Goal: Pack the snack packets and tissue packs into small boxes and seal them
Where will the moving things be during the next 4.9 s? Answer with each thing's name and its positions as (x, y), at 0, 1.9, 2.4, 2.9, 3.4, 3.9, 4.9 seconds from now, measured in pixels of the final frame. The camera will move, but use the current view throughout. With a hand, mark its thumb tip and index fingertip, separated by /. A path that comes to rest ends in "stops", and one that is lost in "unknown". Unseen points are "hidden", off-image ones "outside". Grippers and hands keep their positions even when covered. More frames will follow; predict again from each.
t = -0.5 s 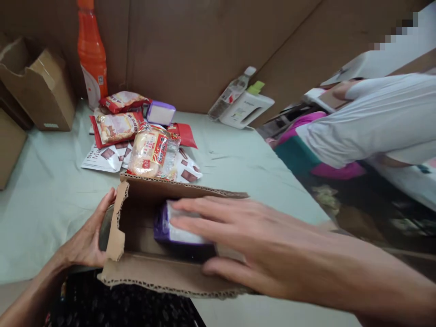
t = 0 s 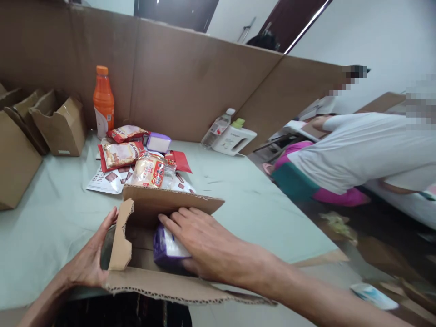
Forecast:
open small cardboard box: (167, 243) hidden (154, 260) (156, 252) (70, 248) (122, 230) (147, 223)
purple and white tissue pack: (170, 245) (183, 145) stops
right hand: (184, 259)/(161, 220) (175, 211)/(166, 204) (211, 241)/(197, 215) (166, 273)/(158, 251) (128, 232)/(117, 222) (178, 241)/(164, 228) (163, 173)/(164, 176)

